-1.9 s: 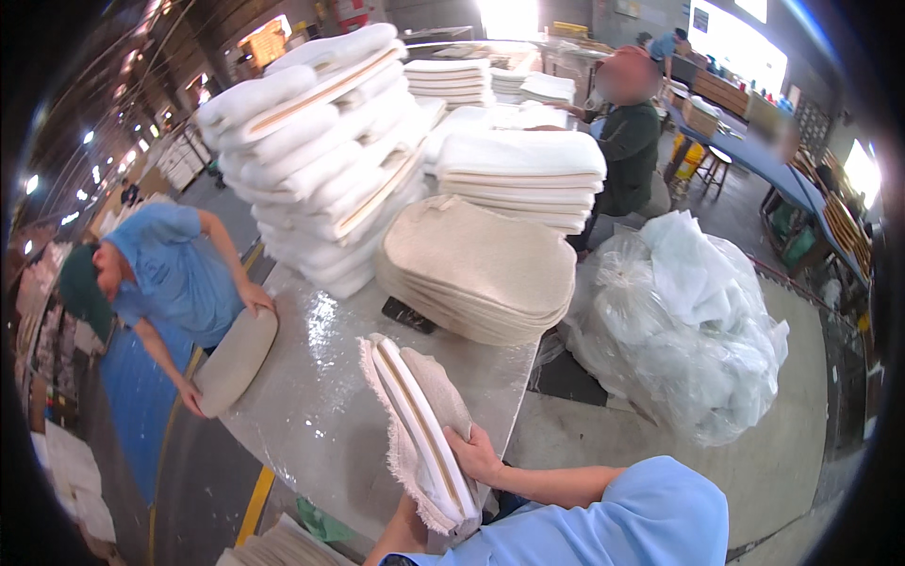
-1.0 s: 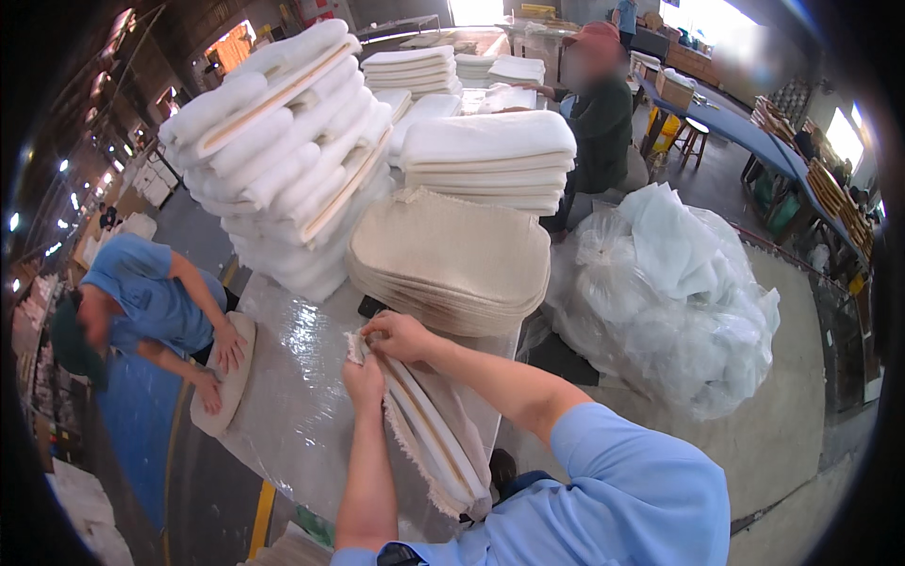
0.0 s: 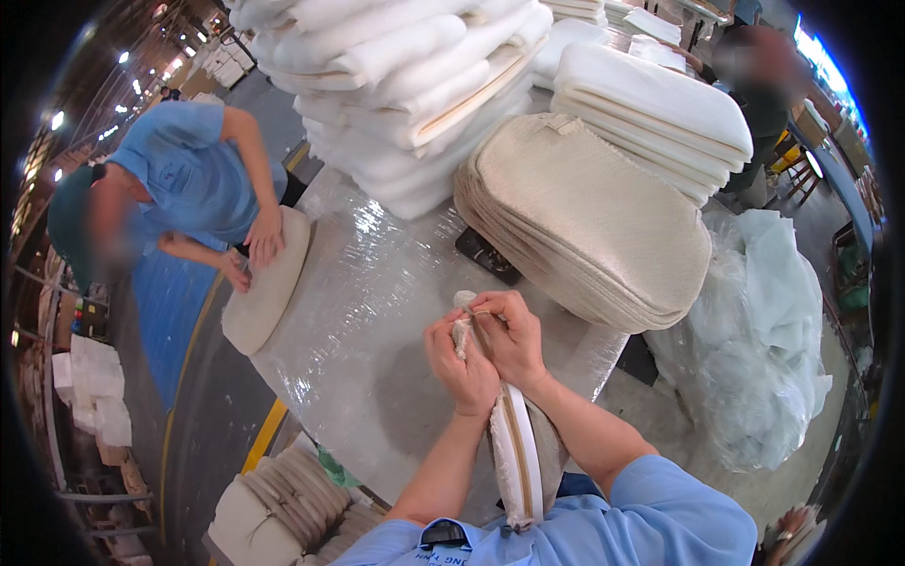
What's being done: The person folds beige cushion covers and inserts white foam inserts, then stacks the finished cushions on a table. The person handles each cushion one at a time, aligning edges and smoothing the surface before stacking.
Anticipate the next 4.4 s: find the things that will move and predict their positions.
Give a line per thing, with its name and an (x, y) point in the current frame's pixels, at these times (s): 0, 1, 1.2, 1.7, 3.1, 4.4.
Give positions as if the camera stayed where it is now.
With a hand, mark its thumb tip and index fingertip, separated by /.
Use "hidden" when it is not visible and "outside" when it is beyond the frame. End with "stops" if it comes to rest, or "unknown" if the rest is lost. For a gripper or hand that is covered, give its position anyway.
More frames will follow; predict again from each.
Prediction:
beige cushion cover with foam insert: (512, 417) (501, 426) (501, 413) (505, 422) (508, 395) (414, 479)
left hand: (467, 324)/(462, 316) (451, 289)/(490, 297) (460, 296)/(502, 310) (478, 308)/(494, 312) (441, 365)/(442, 276) (321, 445)/(322, 386)
right hand: (479, 314)/(479, 310) (485, 354)/(470, 351) (501, 362)/(476, 360) (493, 366)/(479, 365) (572, 281)/(511, 214) (478, 456)/(424, 414)

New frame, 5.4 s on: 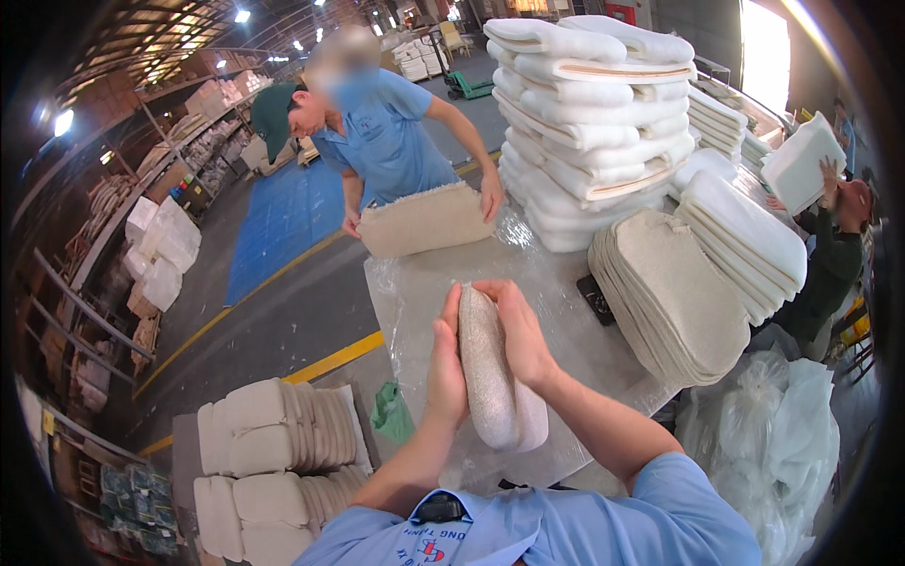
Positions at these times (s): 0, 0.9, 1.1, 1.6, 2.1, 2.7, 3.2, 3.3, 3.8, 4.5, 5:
beige cushion cover with foam insert: (491, 371) (482, 367) (462, 358) (480, 405) (501, 468) (500, 473) (495, 474) (491, 473) (506, 481) (508, 482) (499, 480)
left hand: (437, 321)/(461, 287) (421, 304)/(435, 280) (389, 316)/(394, 294) (381, 393)/(378, 379) (467, 492)/(479, 471) (441, 447)/(437, 423) (421, 452)/(427, 453) (426, 445)/(424, 433) (514, 437)/(508, 426) (500, 424)/(488, 426) (472, 424)/(464, 420)
right hand: (503, 289)/(480, 286) (466, 306)/(446, 278) (470, 431)/(465, 358) (535, 434)/(506, 401) (529, 520)/(509, 486) (542, 439)/(551, 424) (527, 437)/(537, 431) (521, 436)/(532, 429) (522, 439)/(529, 433) (531, 437)/(532, 429) (541, 441)/(538, 430)

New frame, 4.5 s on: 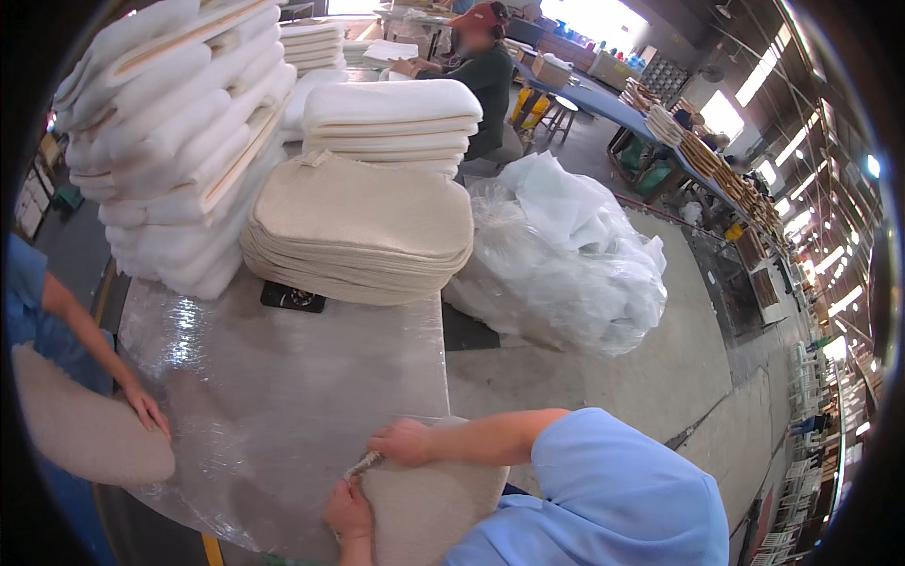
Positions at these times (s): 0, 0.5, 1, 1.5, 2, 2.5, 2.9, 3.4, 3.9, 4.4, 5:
beige cushion cover with foam insert: (427, 498) (420, 505) (411, 498) (422, 512) (415, 508) (374, 480) (363, 441) (363, 447) (366, 427) (366, 432) (374, 438)
left hand: (355, 479)/(351, 491) (343, 506)/(333, 510) (425, 538)/(404, 515) (417, 519)/(392, 498) (400, 558)/(362, 538) (338, 558)/(322, 554) (383, 538)/(377, 530) (353, 467)/(347, 466) (397, 468)/(399, 466) (326, 442)/(291, 423) (333, 446)/(302, 425)
right hand: (386, 456)/(377, 450) (395, 448)/(381, 444) (451, 529)/(420, 512) (453, 522)/(414, 504) (437, 467)/(408, 424) (384, 403)/(369, 359) (347, 374)/(337, 343) (351, 428)/(334, 390) (348, 506)/(319, 500) (322, 431)/(303, 408) (423, 457)/(396, 446)

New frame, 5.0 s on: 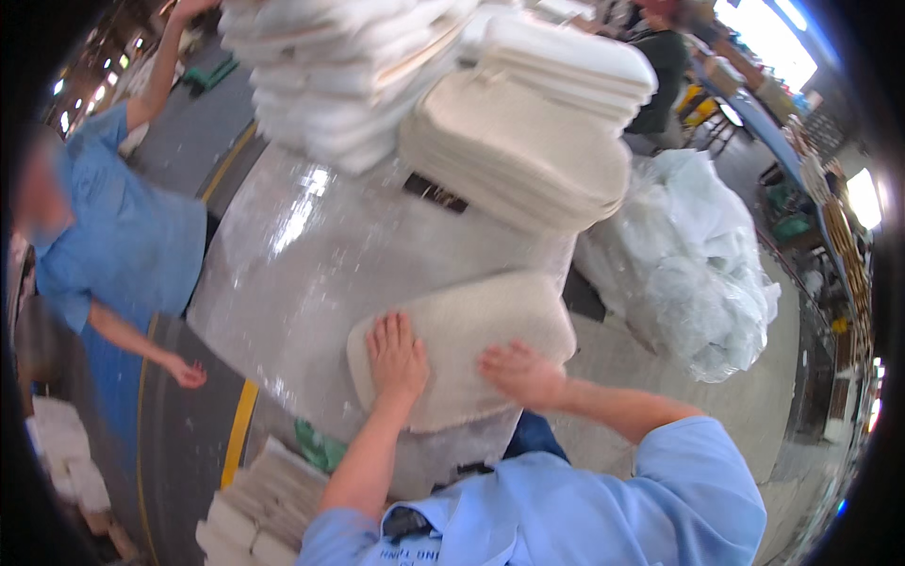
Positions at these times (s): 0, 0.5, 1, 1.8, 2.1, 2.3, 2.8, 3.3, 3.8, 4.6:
beige cushion cover with foam insert: (461, 350) (452, 353) (458, 352) (446, 358) (450, 354) (456, 356) (450, 366) stops
left hand: (419, 344)/(397, 314) (418, 346)/(395, 315) (416, 348)/(394, 316) (446, 429)/(430, 395) (399, 356)/(388, 333) (404, 347)/(387, 321) (418, 406)/(402, 371) (342, 403)/(361, 391) (346, 397)/(358, 393) (360, 397)/(361, 396)
right hand: (498, 385)/(479, 364) (489, 311)/(484, 280) (453, 416)/(435, 386) (481, 322)/(486, 279) (431, 394)/(411, 356) (455, 407)/(432, 386) (458, 337)/(449, 303) (366, 391)/(350, 355) (419, 427)/(402, 412) (485, 354)/(488, 307)

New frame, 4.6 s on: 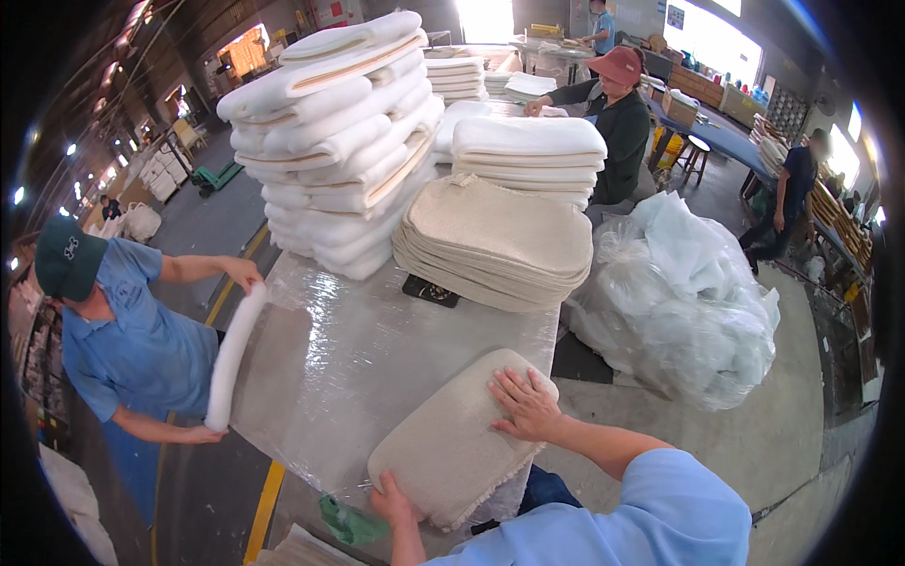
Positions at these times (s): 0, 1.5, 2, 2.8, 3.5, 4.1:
beige cushion cover with foam insert: (460, 436) (471, 429) (473, 433) (494, 423) (435, 413) (414, 425)
left hand: (382, 469)/(383, 471) (405, 482)/(393, 467) (421, 482)/(419, 470) (477, 510)/(446, 483) (422, 416)/(398, 398) (408, 439)/(391, 426)
right hand: (492, 423)/(490, 383) (485, 373)/(507, 336) (486, 379)/(502, 343) (517, 354)/(535, 336) (428, 398)/(427, 373) (402, 397)/(405, 370)

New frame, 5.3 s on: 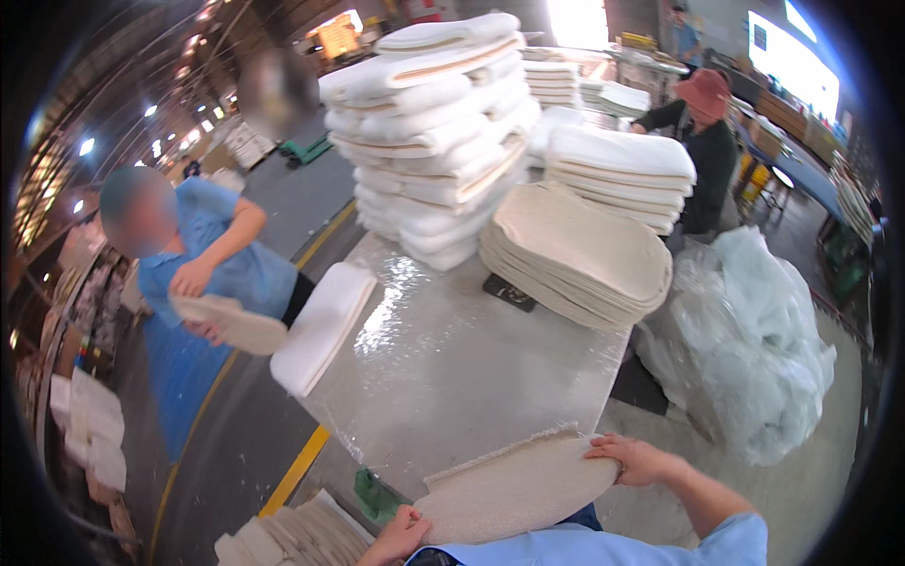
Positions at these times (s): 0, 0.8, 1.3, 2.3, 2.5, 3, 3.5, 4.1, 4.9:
beige cushion cover with foam insert: (516, 488) (517, 507) (522, 500) (524, 507) (519, 505) (506, 447) (507, 449) (506, 446) (502, 438)
left hand: (426, 520)/(413, 512) (485, 513)/(472, 489) (475, 505)/(471, 484) (443, 500)/(407, 487) (430, 495)/(397, 477) (458, 433)/(428, 411) (478, 437)/(446, 412) (504, 439)/(472, 410) (553, 465)/(534, 436)
right hand: (607, 484)/(585, 457) (540, 504)/(540, 467) (492, 534)/(487, 500) (571, 448)/(592, 444) (573, 443)/(594, 442) (584, 404)/(598, 408) (585, 404)/(599, 409) (587, 406)/(599, 412) (539, 408)/(549, 410)

